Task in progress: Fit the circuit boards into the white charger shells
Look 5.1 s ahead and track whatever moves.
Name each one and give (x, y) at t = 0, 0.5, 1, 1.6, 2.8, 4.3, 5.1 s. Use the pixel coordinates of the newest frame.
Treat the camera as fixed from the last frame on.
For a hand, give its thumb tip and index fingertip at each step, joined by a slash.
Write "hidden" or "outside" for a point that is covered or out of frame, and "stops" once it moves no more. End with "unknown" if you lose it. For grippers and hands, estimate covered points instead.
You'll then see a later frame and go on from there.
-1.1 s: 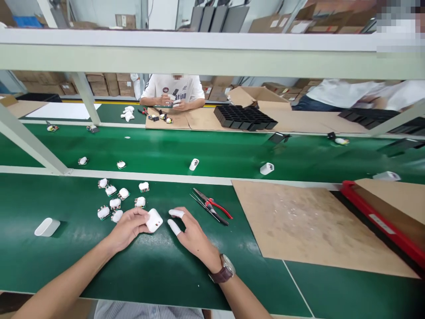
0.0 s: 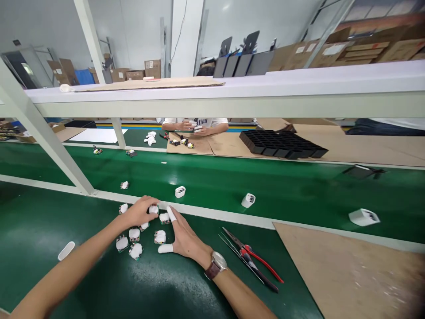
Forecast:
white charger shell: (66, 252) (66, 252) (66, 252) (112, 253) (171, 275) (172, 277) (174, 259)
circuit board with white cap: (164, 218) (191, 240) (188, 253) (185, 264) (177, 284) (171, 276) hidden
circuit board with white cap: (153, 210) (156, 222) stops
circuit board with white cap: (124, 185) (131, 187) (116, 231) stops
left hand: (156, 216)/(160, 204) (138, 187)/(137, 183) (115, 228)/(113, 214) (114, 265)/(119, 242) (175, 285)/(175, 252) (174, 289)/(178, 266) (170, 251)/(170, 254)
right hand: (161, 251)/(168, 207) (196, 245)/(188, 234) (192, 259)/(186, 240) (197, 272)/(186, 252) (191, 294)/(182, 274) (191, 277)/(181, 258) (199, 281)/(190, 268)

